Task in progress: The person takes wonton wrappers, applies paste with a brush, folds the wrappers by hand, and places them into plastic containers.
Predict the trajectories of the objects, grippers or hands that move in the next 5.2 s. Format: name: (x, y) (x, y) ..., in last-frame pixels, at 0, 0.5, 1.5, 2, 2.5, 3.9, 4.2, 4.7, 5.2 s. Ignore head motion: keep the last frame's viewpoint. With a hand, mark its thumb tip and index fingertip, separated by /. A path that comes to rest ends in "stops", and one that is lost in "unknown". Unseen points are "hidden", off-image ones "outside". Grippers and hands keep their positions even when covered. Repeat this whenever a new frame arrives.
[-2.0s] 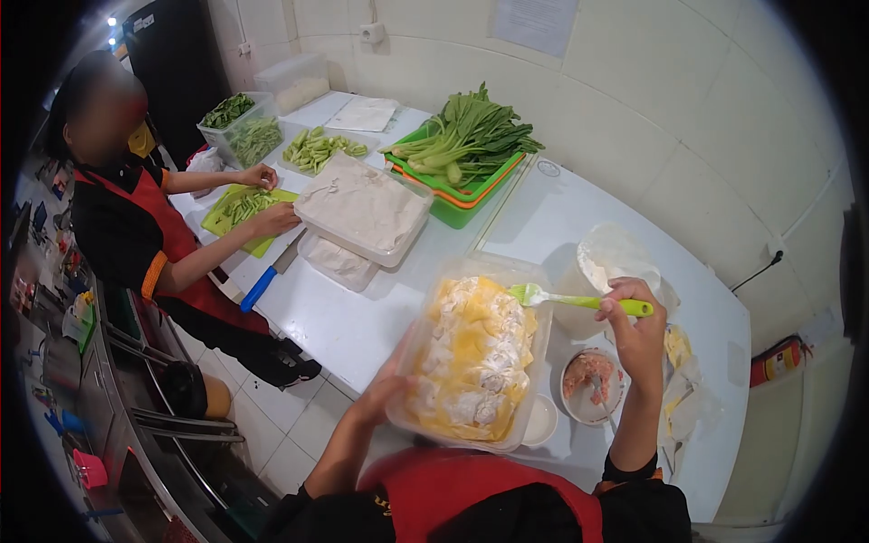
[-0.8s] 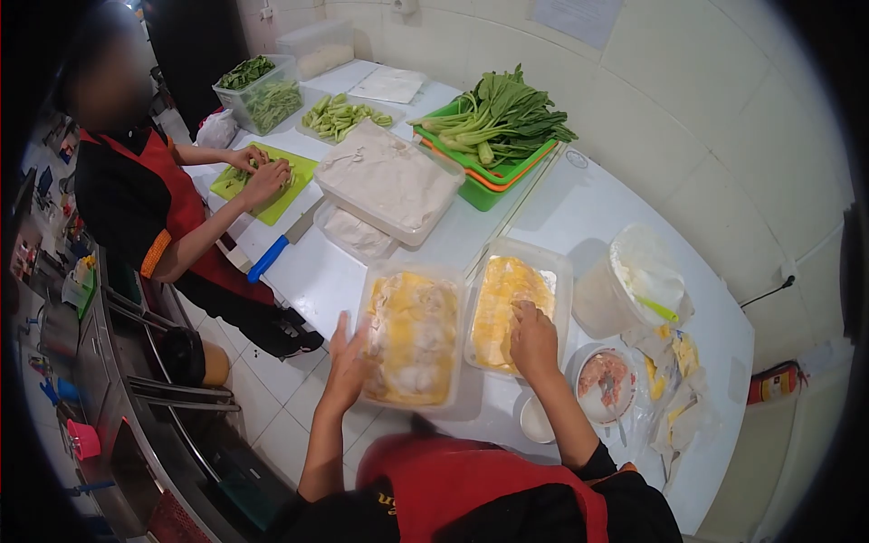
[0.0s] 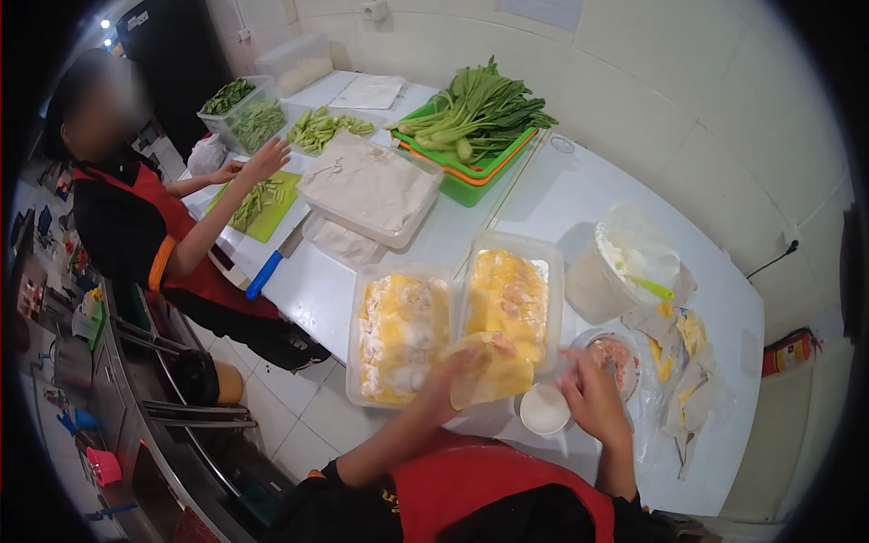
yellow wonton wrapper with filling: (489, 369) (475, 375) (482, 394) (463, 394) (397, 292) stops
yellow wonton wrapper with filling: (513, 296) (513, 296) (513, 296) (513, 296) (513, 296) (508, 306) (491, 312) (469, 358) (436, 333)
left hand: (473, 348)/(490, 343) (498, 364)/(501, 370) (506, 387)/(500, 374) (484, 388)/(481, 380) (379, 310)/(366, 274) (417, 324)/(385, 284) (448, 341)/(430, 291) (428, 339)/(479, 326) (452, 332)/(463, 319)
right hand: (557, 387)/(564, 352) (562, 414)/(548, 383) (515, 395)/(520, 347) (488, 387)/(486, 349) (420, 288)/(413, 267) (513, 316)/(516, 292) (503, 322)/(502, 297) (538, 355)/(546, 316) (539, 444)/(547, 419)

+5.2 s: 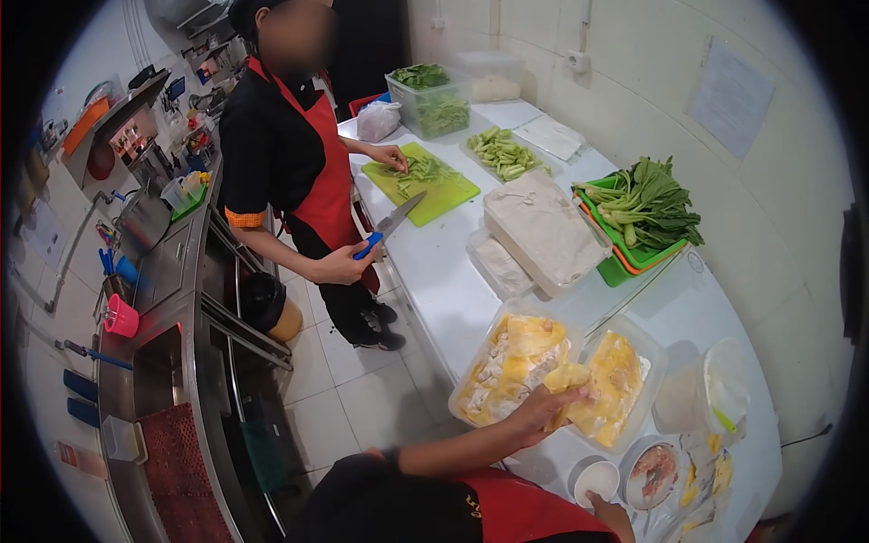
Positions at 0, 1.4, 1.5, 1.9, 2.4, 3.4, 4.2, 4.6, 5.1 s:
yellow wonton wrapper with filling: (566, 386) (564, 412) (567, 410) (568, 425) (564, 417) (531, 342) stops
yellow wonton wrapper with filling: hidden hidden hidden hidden hidden (619, 371) (619, 382) (614, 390) (605, 428)
left hand: (585, 390)/(591, 383) (584, 410)/(582, 402) (584, 401)/(582, 396) (583, 419)/(581, 411) (576, 428)/(570, 405) (515, 350)/(516, 323) (531, 374)/(538, 342) (549, 387)/(556, 355) (590, 400)/(609, 408)
right hand: (580, 512)/(593, 494) (618, 424)/(610, 394) (600, 428)/(610, 397) (604, 432)/(622, 403) (586, 424)/(592, 392) (551, 329)/(552, 314) (616, 402)/(629, 378) (619, 384)/(630, 369) (638, 448)/(659, 426)

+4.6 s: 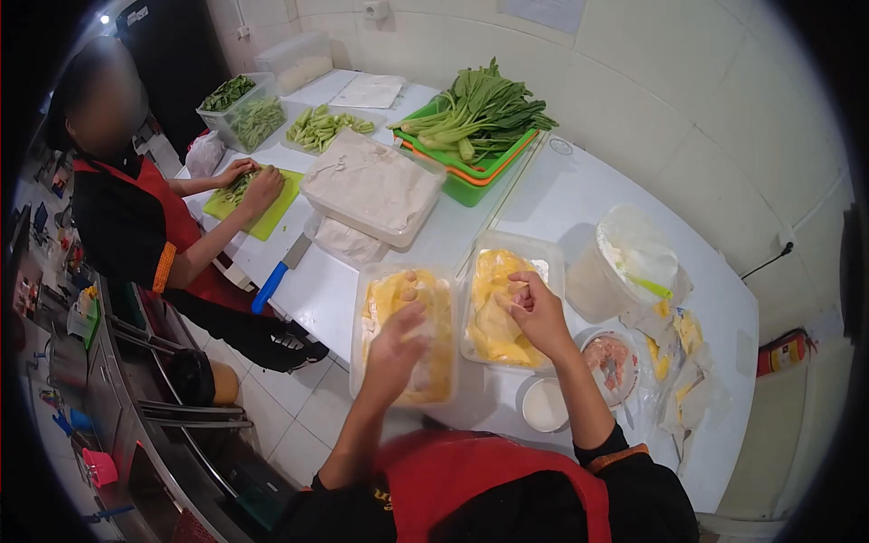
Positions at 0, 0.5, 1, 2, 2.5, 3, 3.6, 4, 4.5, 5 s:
yellow wonton wrapper with filling: (500, 312) (502, 357) (483, 367) (473, 370) (463, 374) (404, 336) (402, 324) (404, 316) stops
yellow wonton wrapper with filling: hidden hidden hidden hidden hidden (497, 291) (497, 291) (508, 292) (498, 307) (493, 362)
left hand: (424, 340)/(418, 305) (471, 337)/(505, 332) (493, 351)/(496, 347) (485, 377)/(487, 369) (473, 386)/(466, 379) (408, 356)/(410, 343) (378, 335)/(365, 303) (391, 333)/(397, 316) (461, 349)/(462, 323) (478, 354)/(497, 342)
right hand: (507, 303)/(513, 282) (557, 361)/(570, 329) (554, 422)/(552, 401) (510, 385)/(515, 347) (483, 381)/(475, 348) (423, 344)/(415, 315) (409, 292)/(402, 268) (524, 297)/(529, 279) (520, 301)/(527, 272) (538, 361)/(550, 328)

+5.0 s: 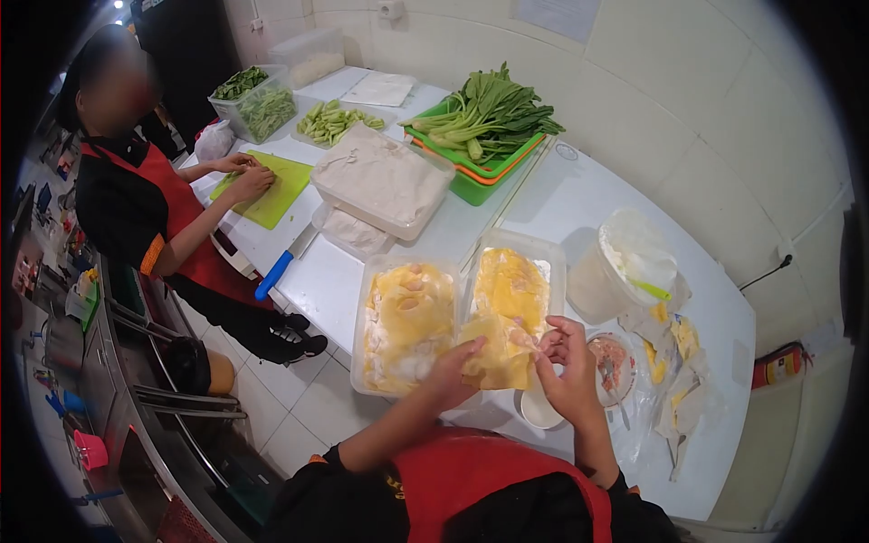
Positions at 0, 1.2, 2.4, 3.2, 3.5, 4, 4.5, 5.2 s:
yellow wonton wrapper with filling: (496, 353) (465, 362) (425, 370) (406, 322) stops
yellow wonton wrapper with filling: hidden hidden hidden hidden (512, 277) (510, 275) (496, 338) (471, 338)
left hand: (481, 346)/(499, 337) (479, 349)/(479, 344) (442, 372)/(442, 362) (400, 353)/(397, 338) (397, 345)/(393, 329) (396, 332)/(397, 323) (434, 314)/(468, 299) (476, 321)/(476, 312)
right hand: (540, 354)/(552, 321) (507, 371)/(508, 333) (447, 365)/(444, 339) (427, 301)/(423, 284) (522, 284)/(526, 264) (521, 289)/(523, 262) (526, 339)/(523, 288) (559, 436)/(547, 411)

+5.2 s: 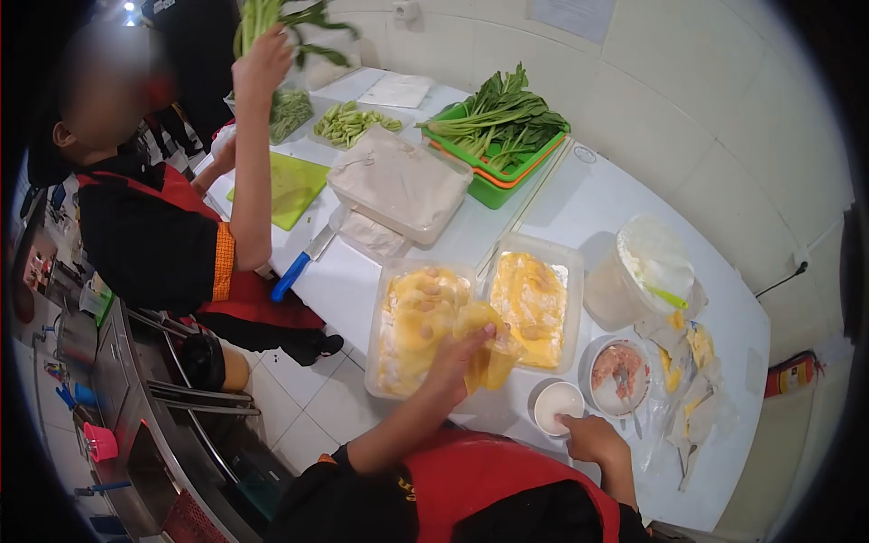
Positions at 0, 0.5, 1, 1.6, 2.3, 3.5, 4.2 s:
yellow wonton wrapper with filling: (486, 345) (489, 373) (491, 370) (467, 370) (409, 359) (416, 362) (416, 362)
yellow wonton wrapper with filling: hidden hidden hidden hidden hidden (523, 317) (512, 366)
left hand: (491, 328)/(492, 318) (506, 365)/(509, 346) (493, 355)/(500, 347) (485, 379)/(474, 372) (411, 374)/(405, 350) (482, 348)/(478, 315) (519, 355)/(520, 346)
right hand: (571, 443)/(560, 418) (555, 369)/(514, 343) (525, 367)/(539, 331) (484, 373)/(479, 334) (420, 342)/(416, 314) (546, 308)/(546, 270) (563, 450)/(555, 421)

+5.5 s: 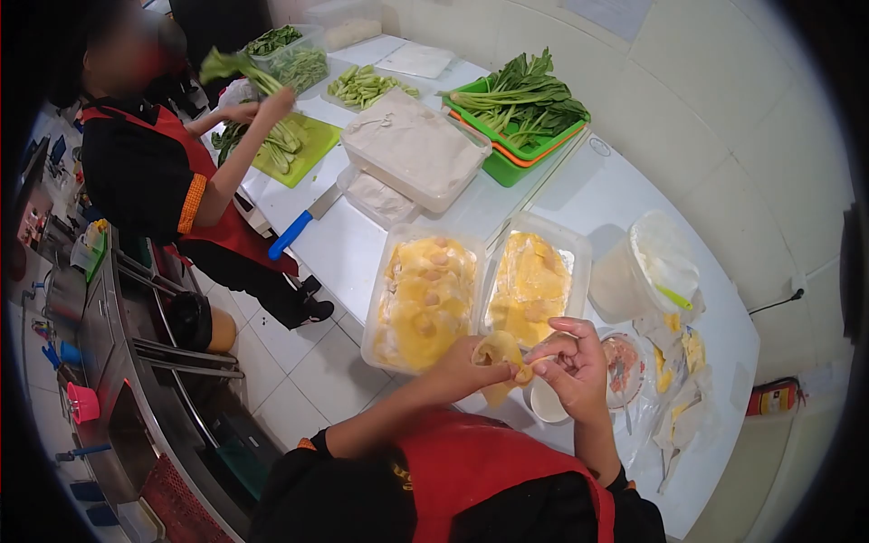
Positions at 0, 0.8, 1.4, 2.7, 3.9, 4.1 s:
yellow wonton wrapper with filling: (501, 365) (414, 366) (417, 350) stops
left hand: (516, 370)/(515, 361) (416, 355)/(414, 357) (428, 382)/(421, 361) (360, 311)/(361, 297) (387, 313)/(376, 291) (381, 304)/(380, 285)
right hand: (535, 367)/(549, 320) (426, 347)/(419, 316) (419, 335)/(407, 309) (497, 456)/(402, 457) (445, 450)/(362, 446) (535, 485)/(473, 494)

